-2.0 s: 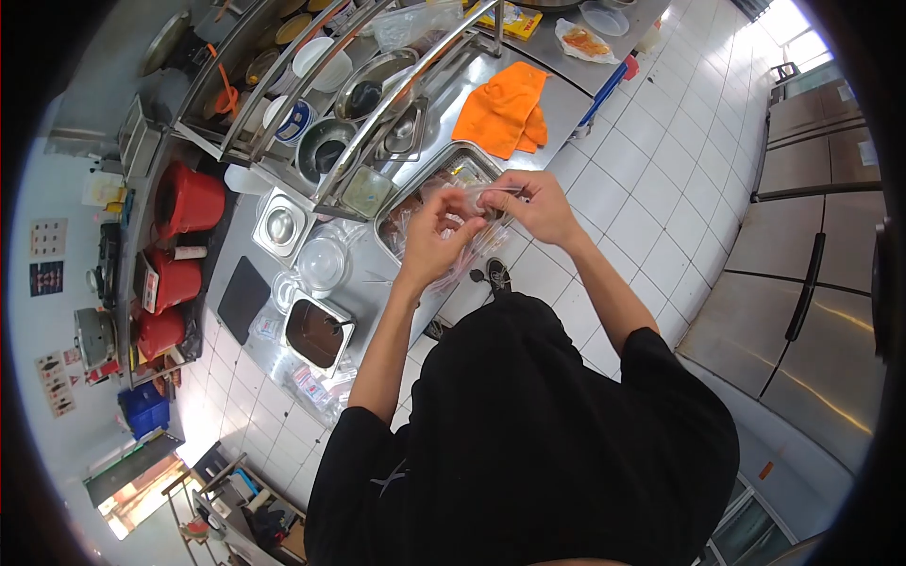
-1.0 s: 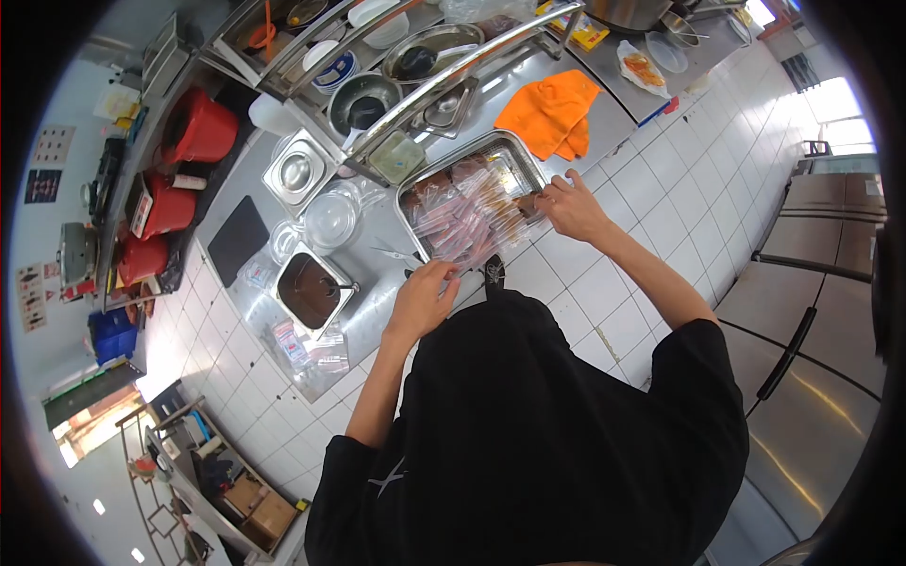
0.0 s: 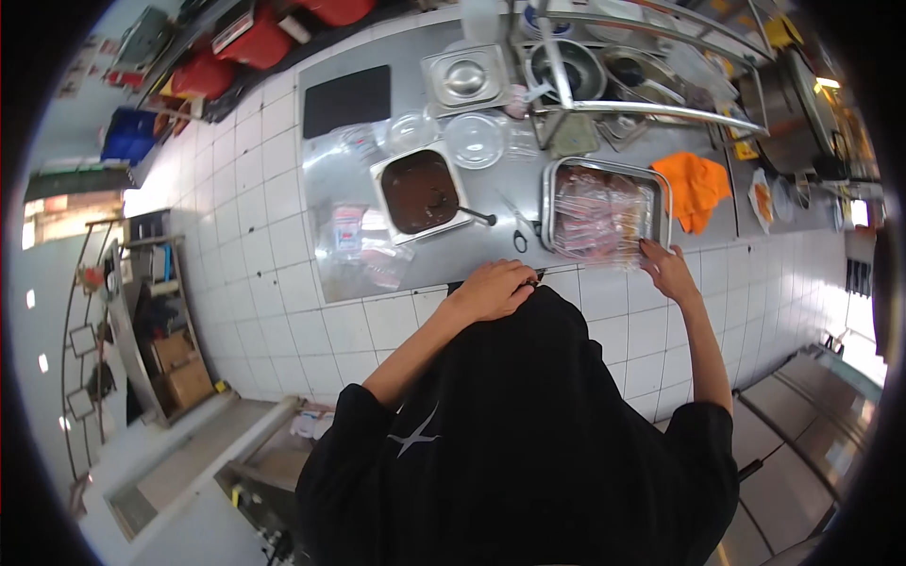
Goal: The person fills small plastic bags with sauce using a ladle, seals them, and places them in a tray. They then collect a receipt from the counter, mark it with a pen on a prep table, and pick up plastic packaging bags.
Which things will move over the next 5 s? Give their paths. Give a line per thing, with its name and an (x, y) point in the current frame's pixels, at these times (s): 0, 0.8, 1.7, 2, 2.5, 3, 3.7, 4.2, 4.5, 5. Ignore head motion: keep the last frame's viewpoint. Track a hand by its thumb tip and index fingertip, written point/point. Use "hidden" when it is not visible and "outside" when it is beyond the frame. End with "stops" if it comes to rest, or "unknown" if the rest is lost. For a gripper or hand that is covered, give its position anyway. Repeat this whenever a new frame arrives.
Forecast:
small clear zip bag of sauce: hidden (370, 263) (346, 253) (359, 252) (389, 261) (400, 252) (406, 237) (404, 261) (400, 262) (409, 261)
left hand: (529, 290)/(531, 280) (380, 266)/(378, 258) (342, 237)/(349, 245) (336, 241)/(349, 243) (390, 260)/(389, 261) (403, 265)/(396, 265) (394, 250)/(394, 249) (404, 272)/(394, 277) (401, 277)/(392, 279) (407, 275)/(404, 273)
right hand: (646, 266)/(644, 246) (461, 258)/(456, 240) (348, 261)/(358, 246) (369, 254)/(378, 252) (382, 268)/(408, 254) (407, 265)/(407, 256) (394, 250)/(403, 258) (408, 276)/(419, 275) (403, 280)/(411, 277) (409, 270)/(417, 276)

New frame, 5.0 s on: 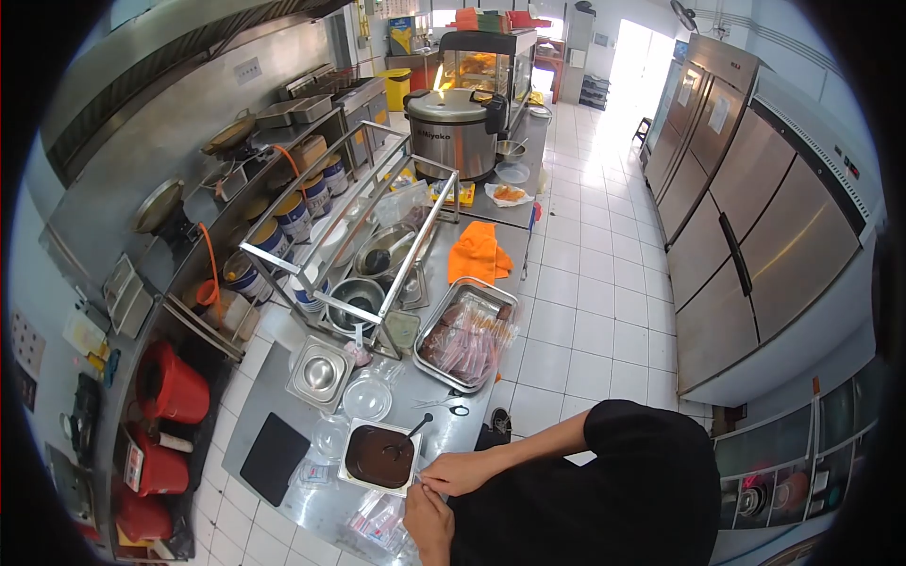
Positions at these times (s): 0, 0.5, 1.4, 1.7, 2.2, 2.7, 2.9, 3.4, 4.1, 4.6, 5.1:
small clear zip bag of sauce: (420, 483) (426, 492) (401, 492) (418, 494) (427, 498) (423, 494) (428, 493) (375, 524) (364, 523) (365, 489) (360, 477)
black ladle: (413, 430) (413, 430) (413, 430) (413, 430) (413, 430) (413, 430) (413, 430) (409, 432) (393, 432) (388, 412) (385, 414)
left hand: (429, 488)/(427, 492) (421, 499)/(418, 509) (418, 491)/(393, 488) (434, 497)/(410, 480) (433, 500)/(418, 486) (430, 493)/(415, 482) (432, 491)/(418, 479) (382, 509)/(372, 507) (371, 513)/(360, 511) (372, 486)/(362, 482) (366, 476)/(354, 473)
right hand: (426, 485)/(435, 485) (436, 496)/(446, 491) (408, 483)/(402, 480) (423, 519)/(428, 507) (437, 531)/(439, 508) (443, 528)/(437, 503) (445, 526)/(437, 501) (412, 418)/(408, 420) (408, 408)/(402, 416) (419, 375)/(413, 387) unknown

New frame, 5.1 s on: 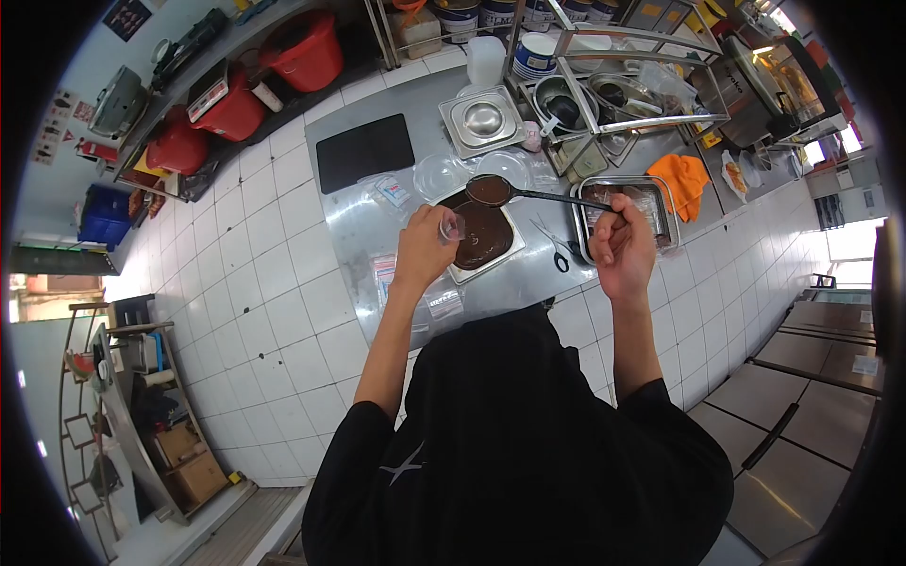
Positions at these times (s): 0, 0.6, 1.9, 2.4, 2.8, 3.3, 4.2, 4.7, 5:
small clear zip bag of sauce: (450, 229) (469, 218) (439, 204) (453, 207) (415, 249) (456, 279) (547, 259) (632, 258) (680, 253)
black ladle: (532, 201) (535, 197) (505, 196) (529, 178) (501, 235) (514, 233) (538, 229) stops
left hand: (456, 233)/(449, 221) (493, 218)/(486, 198) (471, 193)/(460, 182) (475, 205)/(463, 183) (444, 254)/(422, 182) (456, 282)/(462, 205) (534, 258)/(532, 254) (618, 257)/(622, 249) (673, 244)/(675, 236)

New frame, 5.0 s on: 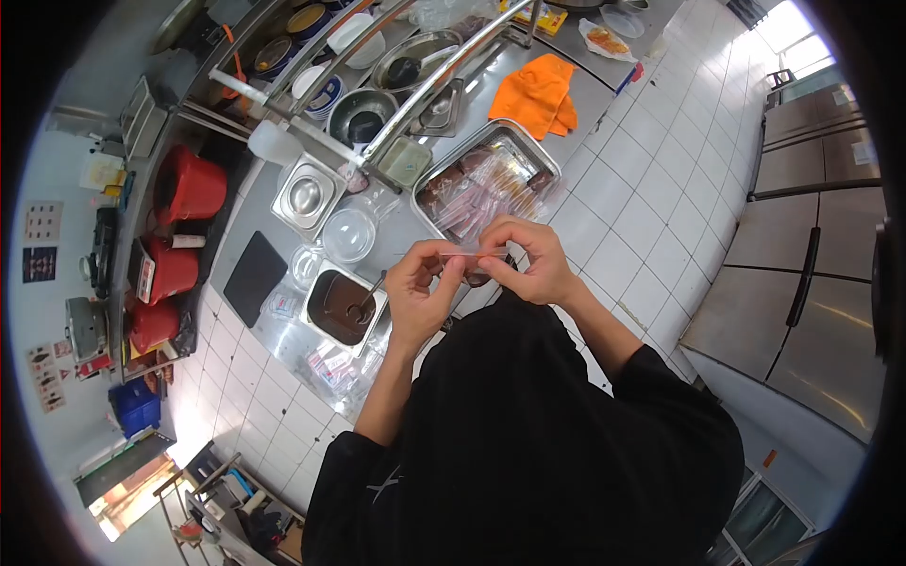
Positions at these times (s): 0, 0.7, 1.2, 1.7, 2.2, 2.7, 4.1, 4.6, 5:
small clear zip bag of sauce: (473, 267) (561, 193) (559, 176) (542, 175) (547, 180) hidden hidden hidden hidden
left hand: (459, 262)/(458, 250) (543, 194)/(542, 187) (548, 177)/(546, 173) (534, 167)/(530, 168) (546, 184)/(542, 179) (544, 253)/(543, 247) (620, 169)/(616, 177) (741, 88)/(736, 90) (708, 80)/(701, 80)
right hand: (485, 264)/(486, 255) (574, 191)/(574, 185) (570, 174)/(566, 170) (537, 110)/(551, 97) (554, 106)/(559, 106) (611, 195)/(608, 198) (705, 251)/(697, 256) (753, 181)/(748, 183) (763, 132)/(760, 132)

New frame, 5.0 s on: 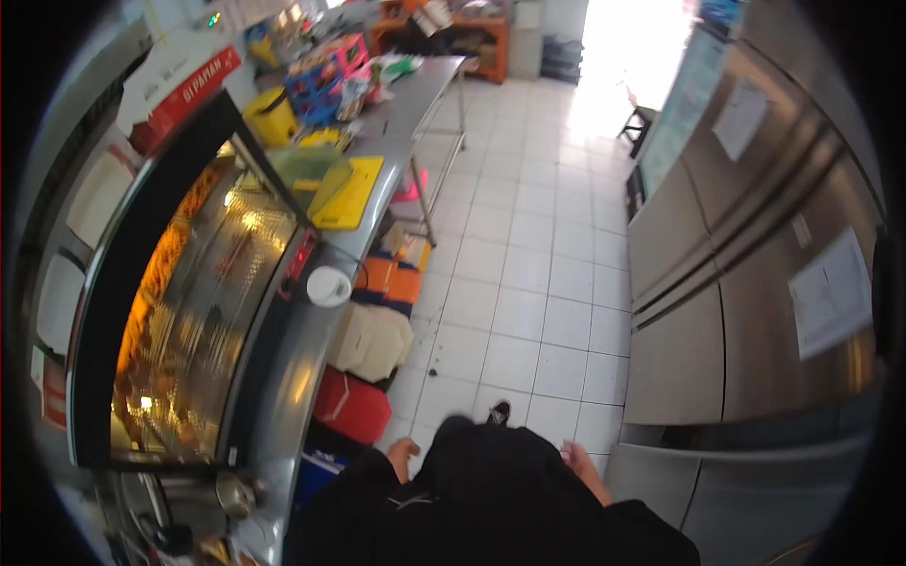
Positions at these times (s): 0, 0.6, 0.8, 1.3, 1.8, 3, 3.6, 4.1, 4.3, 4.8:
left hand: (424, 450)/(417, 452) (466, 313)/(464, 323) (489, 213)/(485, 220) (495, 170)/(491, 178) (490, 128)/(491, 133) (455, 76)/(457, 79) (391, 57)/(391, 60) (374, 56)/(375, 60) (366, 47)/(368, 50) (360, 38)/(361, 40)
right hand: (560, 448)/(557, 445) (586, 267)/(581, 268) (604, 269)/(604, 273) (579, 188)/(578, 190) (554, 95)/(556, 100) (481, 46)/(482, 48) (441, 52)/(440, 52) (391, 41)/(393, 43) (393, 48)/(394, 49) (392, 31)/(391, 32)

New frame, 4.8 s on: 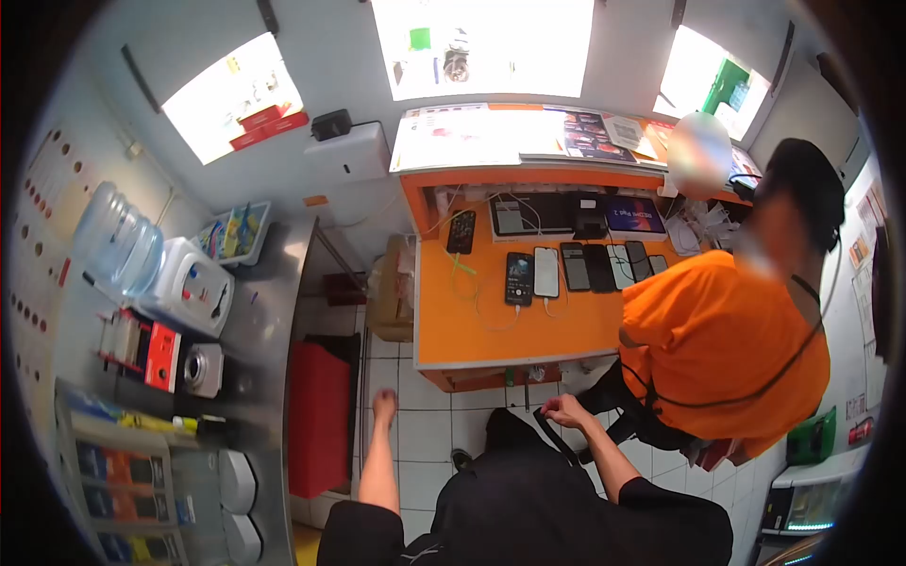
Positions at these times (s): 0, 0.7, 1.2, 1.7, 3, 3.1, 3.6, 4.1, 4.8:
left hand: (390, 387)/(395, 392) (420, 291)/(416, 303) (419, 297)/(419, 309) (424, 286)/(420, 301) (423, 279)/(419, 293) stops
right hand: (546, 413)/(542, 412) (533, 325)/(536, 341) (548, 326)/(549, 334) (545, 322)/(550, 329) (515, 234)/(514, 221) (515, 233)/(514, 220) (514, 229)/(513, 212) (538, 212)/(544, 202) (587, 219)/(589, 210)

